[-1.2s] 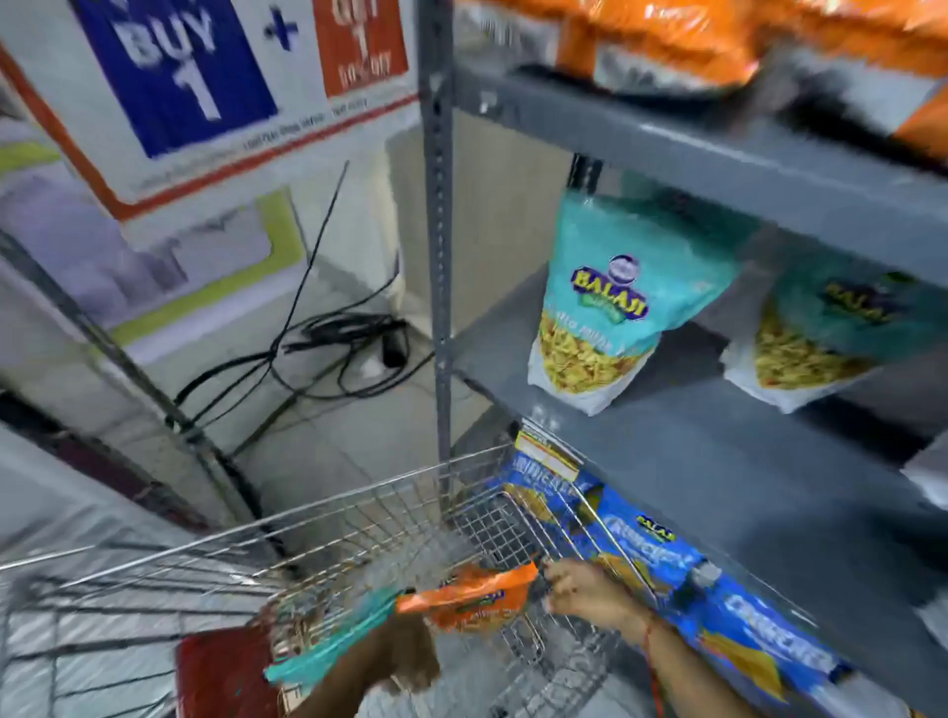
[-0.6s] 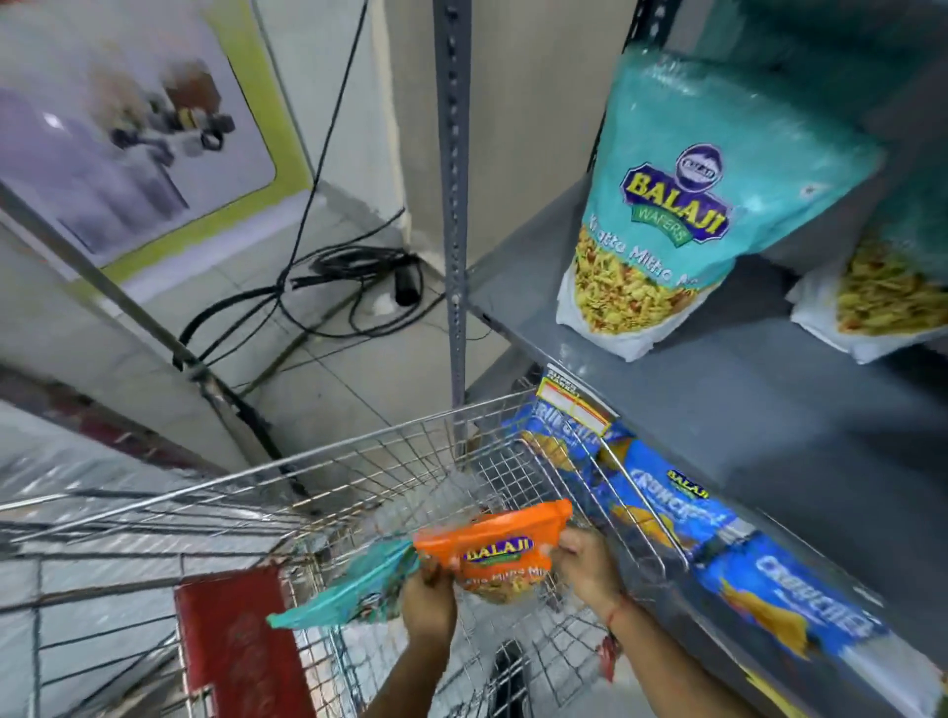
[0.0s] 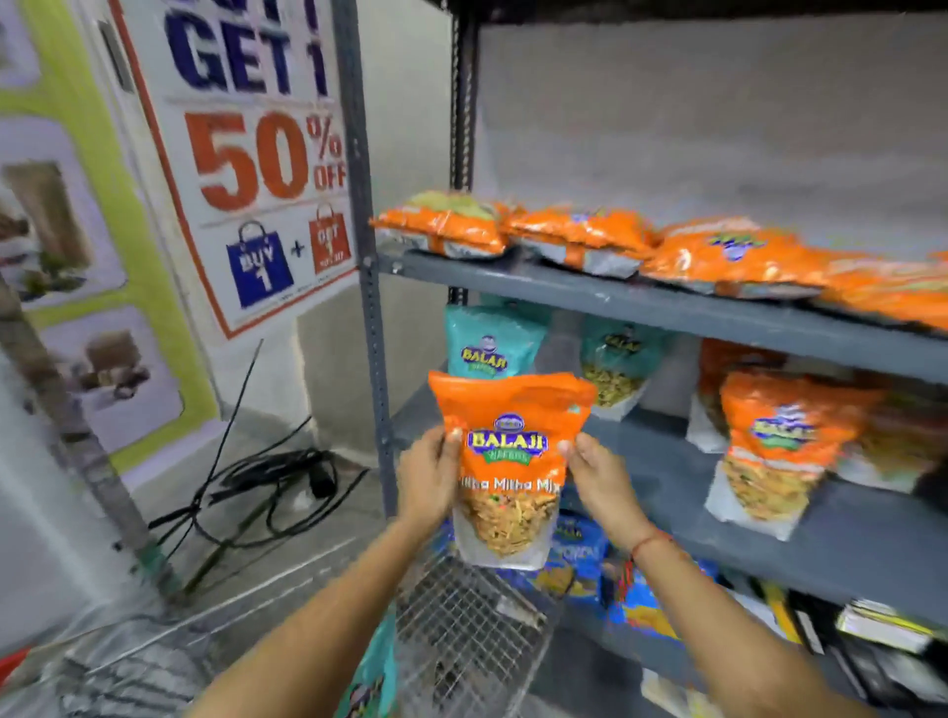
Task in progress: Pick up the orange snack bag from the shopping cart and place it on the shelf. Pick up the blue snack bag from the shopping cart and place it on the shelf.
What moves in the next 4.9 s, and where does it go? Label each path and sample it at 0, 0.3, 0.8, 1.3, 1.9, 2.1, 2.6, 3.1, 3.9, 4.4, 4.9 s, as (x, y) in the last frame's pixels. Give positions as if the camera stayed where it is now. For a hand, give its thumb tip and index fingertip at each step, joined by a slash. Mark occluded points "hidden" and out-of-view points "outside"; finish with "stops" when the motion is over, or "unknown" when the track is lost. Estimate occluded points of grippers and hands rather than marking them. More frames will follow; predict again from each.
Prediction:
orange Balaji Tikha Mitha Mix pouch: (508, 471) (615, 365) (736, 379) (914, 530) outside outside outside stops
teal Balaji Khatta Mitha Mix pouch: (370, 678) (370, 678) (370, 678) (370, 678) (370, 678) (370, 678) (370, 678) (370, 678) (361, 672) (421, 550) (567, 349)
left hand: (457, 429)/(462, 446) (554, 294)/(559, 320) (680, 282)/(674, 319) (859, 460)/(849, 493) outside outside (774, 415)/(757, 409) (330, 546)/(316, 545) outside/(322, 713) (372, 538)/(375, 540) (511, 284)/(511, 294)
right hand: (563, 447)/(558, 465) (688, 315)/(674, 336) (859, 328)/(821, 346) outside outside outside (876, 436)/(875, 432) (436, 514)/(434, 499) (393, 652)/(388, 647) (463, 527)/(459, 537) (636, 291)/(627, 306)

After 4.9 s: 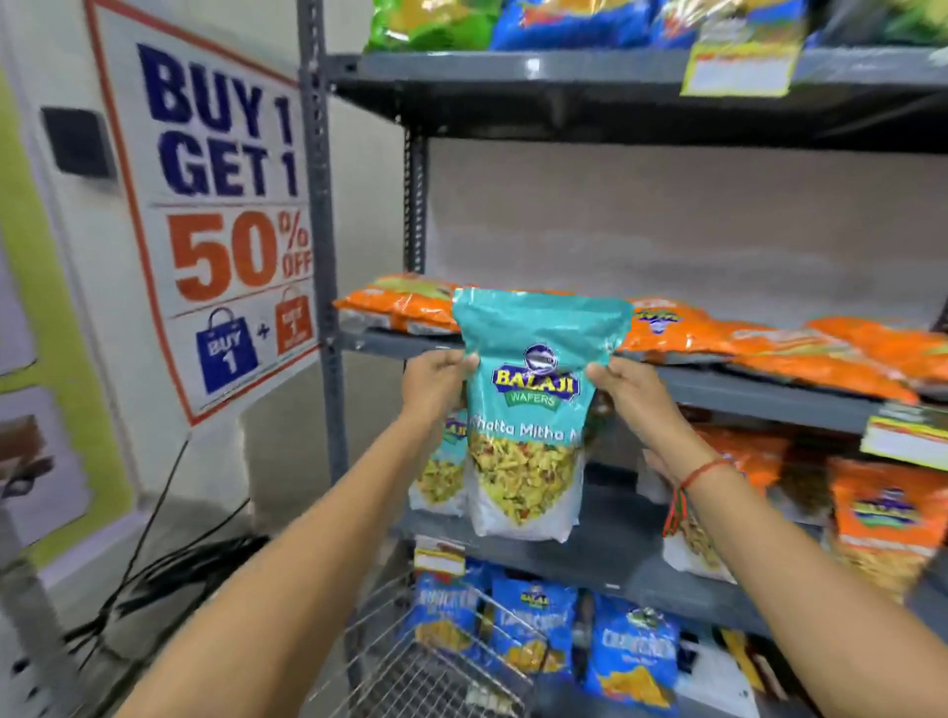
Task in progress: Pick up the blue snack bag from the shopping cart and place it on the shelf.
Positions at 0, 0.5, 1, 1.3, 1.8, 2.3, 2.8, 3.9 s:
teal Balaji Khatta Mitha Mix pouch: (530, 417) (577, 410) (570, 476) (579, 469) (580, 477) (568, 487) (562, 480) (562, 480)
left hand: (477, 362)/(478, 370) (526, 347)/(529, 356) (530, 437)/(531, 447) (545, 438)/(542, 455) (574, 514)/(541, 490) (561, 531)/(535, 499) (683, 492)/(665, 468) (878, 583)/(827, 550)
right hand: (586, 365)/(580, 379) (636, 365)/(630, 382) (609, 448)/(602, 455) (614, 449)/(612, 466) (593, 525)/(603, 494) (576, 532)/(581, 501) (698, 530)/(712, 494) (880, 601)/(885, 564)

